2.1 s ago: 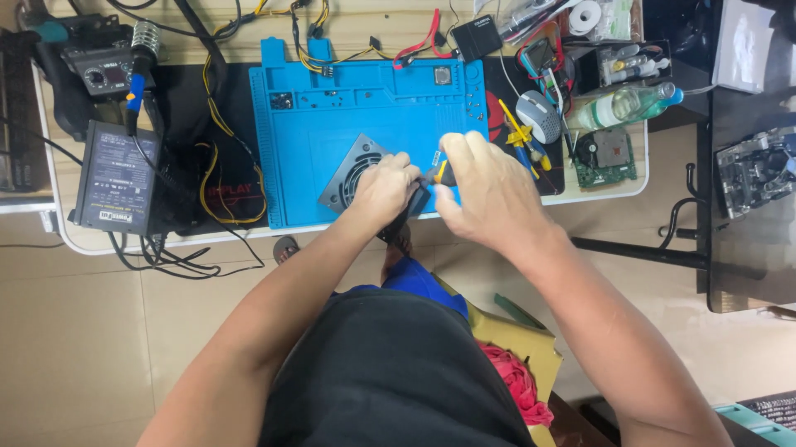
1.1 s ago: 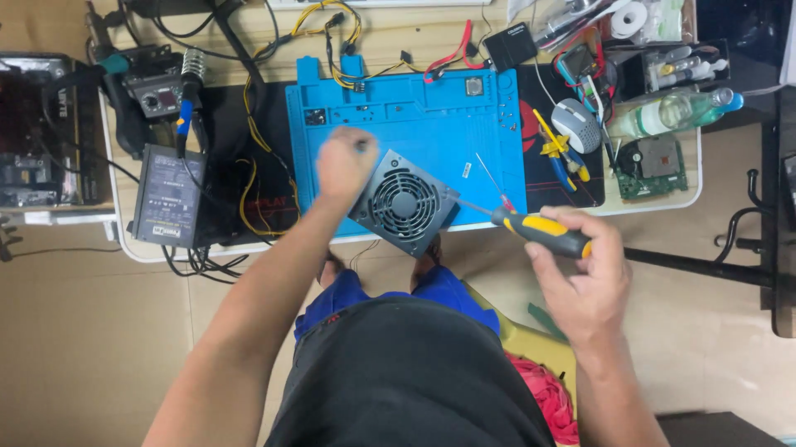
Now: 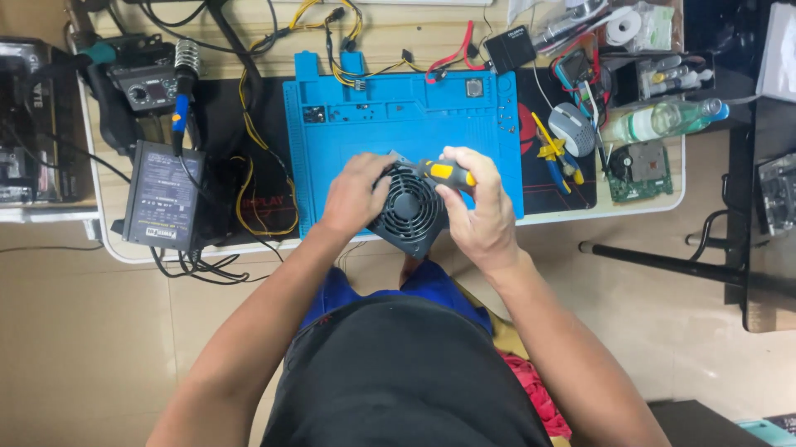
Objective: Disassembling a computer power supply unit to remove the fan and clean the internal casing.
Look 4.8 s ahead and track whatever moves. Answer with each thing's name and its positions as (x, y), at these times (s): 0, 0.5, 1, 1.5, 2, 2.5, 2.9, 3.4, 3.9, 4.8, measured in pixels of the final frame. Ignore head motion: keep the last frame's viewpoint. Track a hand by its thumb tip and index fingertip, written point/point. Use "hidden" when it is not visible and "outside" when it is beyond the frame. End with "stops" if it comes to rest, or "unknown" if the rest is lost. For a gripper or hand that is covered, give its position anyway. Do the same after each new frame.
yellow and black screwdriver: (442, 171) (433, 165) (439, 157) (422, 146) (411, 157) (419, 146) (415, 150) (421, 145) (426, 141) (423, 158)
left hand: (385, 177)/(395, 157) (387, 174)/(403, 157) (407, 209)/(370, 159) (430, 252)/(376, 178) (430, 253)/(375, 177) (430, 251)/(375, 176) (430, 252)/(375, 176) (430, 252)/(375, 176) (431, 251)/(375, 176) (403, 166)/(396, 165)
right hand: (440, 186)/(461, 153) (432, 177)/(446, 142) (433, 168)/(453, 133) (401, 149)/(436, 140) (405, 146)/(443, 138) (405, 144)/(443, 130) (413, 159)/(430, 144) (420, 163)/(424, 128) (413, 159)/(428, 120) (425, 173)/(424, 129)

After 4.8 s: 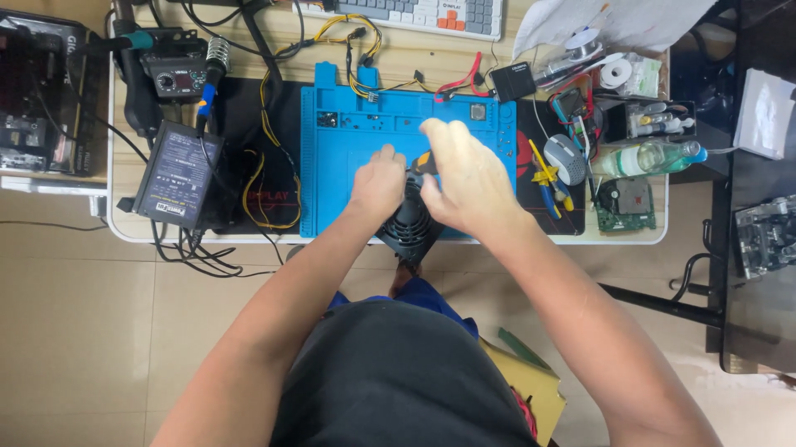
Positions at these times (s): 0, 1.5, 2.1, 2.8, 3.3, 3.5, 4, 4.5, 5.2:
yellow and black screwdriver: (424, 161) (428, 166) (434, 171) (500, 298) (480, 276) (466, 274) (451, 278) (439, 275) (448, 259)
left hand: (404, 176)/(397, 174) (398, 181)/(393, 168) (397, 175)/(399, 171) (338, 123)/(341, 117) (365, 175)/(371, 168) (398, 251)/(404, 234) (408, 262)/(407, 240) (393, 253)/(434, 195) (399, 250)/(436, 196)
right hand: (425, 176)/(428, 135) (436, 173)/(426, 152) (443, 178)/(434, 156) (517, 312)/(524, 300) (486, 290)/(509, 272) (462, 289)/(482, 269) (448, 294)/(459, 273) (442, 292)/(436, 267) (437, 267)/(461, 262)

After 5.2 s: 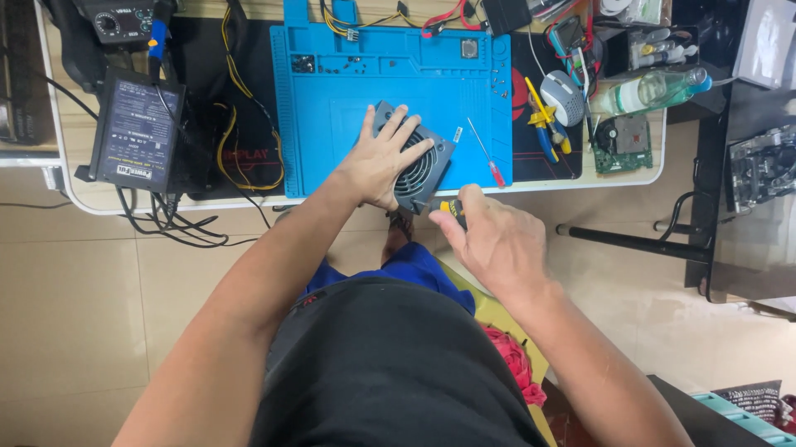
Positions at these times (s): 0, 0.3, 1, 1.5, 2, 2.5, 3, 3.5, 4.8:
yellow and black screwdriver: (451, 210) (442, 213) (441, 196) (443, 196) (442, 189) (449, 188) (446, 202) (442, 196) (447, 191)
black cooling fan: (412, 165) (410, 164) (412, 161) (414, 162) (397, 159) stops
left hand: (394, 205)/(431, 145) (393, 205)/(431, 144) (395, 204)/(431, 144) (395, 204)/(431, 141) (379, 184)/(375, 189) (391, 157)/(384, 162) (385, 164)/(374, 175) stops
right hand: (441, 218)/(465, 211) (447, 224)/(436, 225) (437, 213)/(447, 185) (437, 209)/(446, 190) (439, 199)/(446, 170) (441, 197)/(464, 184) (443, 221)/(449, 217) (435, 216)/(442, 212) (440, 192)/(467, 181)

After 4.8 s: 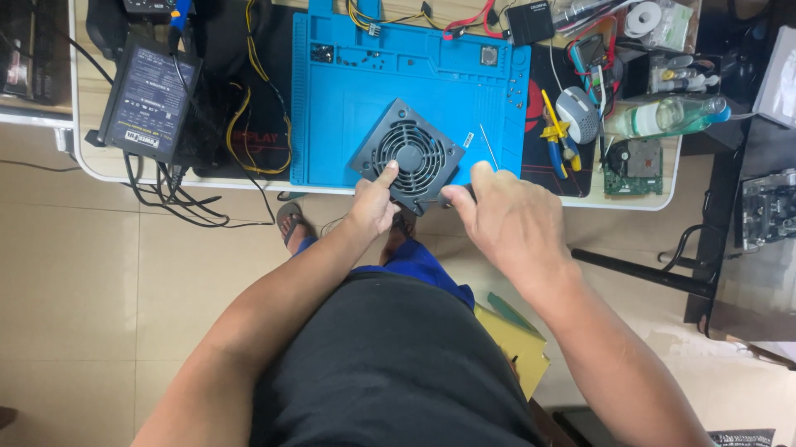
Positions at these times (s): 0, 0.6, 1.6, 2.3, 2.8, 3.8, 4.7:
yellow and black screwdriver: (453, 197) (462, 198) (470, 183) (498, 182) (487, 195) (475, 211) (458, 160)
metal power supply cover with grille: (408, 158) (405, 157) (395, 143) stops
black cooling fan: (408, 158) (405, 158) (395, 143) (385, 145) stops
left hand: (397, 161)/(381, 174) (397, 160)/(384, 172) (383, 156)/(373, 166) (386, 174)/(363, 182) (391, 149)/(392, 145) (350, 71)/(349, 65) (341, 177)/(342, 134)
right hand: (446, 198)/(474, 189) (454, 205)/(470, 157) (486, 194)/(470, 173) (518, 190)/(534, 179) (506, 201)/(524, 190) (489, 220)/(495, 217) (429, 208)/(439, 182)

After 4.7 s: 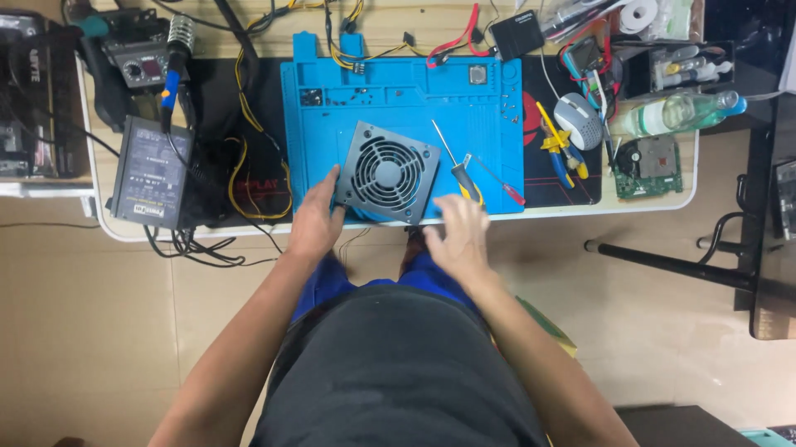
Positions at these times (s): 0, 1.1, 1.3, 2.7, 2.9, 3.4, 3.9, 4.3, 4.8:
metal power supply cover with grille: (387, 174) (425, 205) (419, 214) (380, 308) (393, 318) (417, 359) (421, 367) outside (384, 386)
red cloth: (525, 389) (525, 389) (525, 389) (525, 389) (525, 389) (528, 400) outside (436, 433) outside
left hand: (339, 207)/(336, 166) (387, 223)/(384, 175) (374, 207)/(372, 180) (368, 318)/(358, 291) (376, 326)/(368, 308) (406, 365)/(390, 345) (420, 402)/(387, 356) outside/(393, 392) (353, 397)/(388, 347)
right hand: (429, 228)/(437, 202) (479, 209)/(475, 222) (467, 213)/(464, 226) (449, 391)/(448, 390) (457, 390)/(459, 386) (468, 359)/(483, 346) (468, 416)/(475, 394) (437, 375)/(452, 357) (420, 376)/(434, 353)

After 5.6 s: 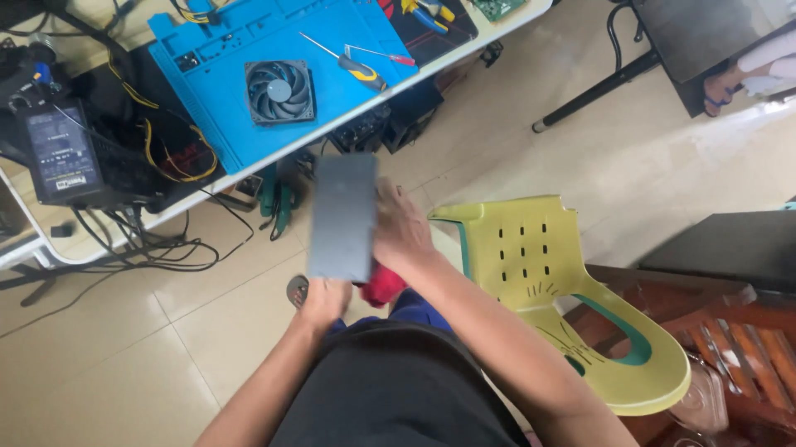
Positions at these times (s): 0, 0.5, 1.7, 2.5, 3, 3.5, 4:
metal power supply cover with grille: (345, 220) (357, 201) (390, 196) (414, 212) (393, 289) (366, 356) (363, 360)
red cloth: (383, 283) (380, 286) (389, 229) (401, 286) (442, 276) (401, 345) (374, 346)
left hand: (359, 272)/(350, 240) (349, 227)/(364, 218) (359, 200)/(365, 215) (385, 223)/(392, 238) (370, 280)/(376, 290) (335, 346)/(339, 334) (323, 350)/(335, 334)
right hand: (377, 215)/(371, 193) (371, 255)/(370, 254) (384, 255)/(386, 256) (403, 274)/(402, 267) (446, 261)/(450, 256) (408, 361)/(401, 349) (385, 360)/(378, 347)

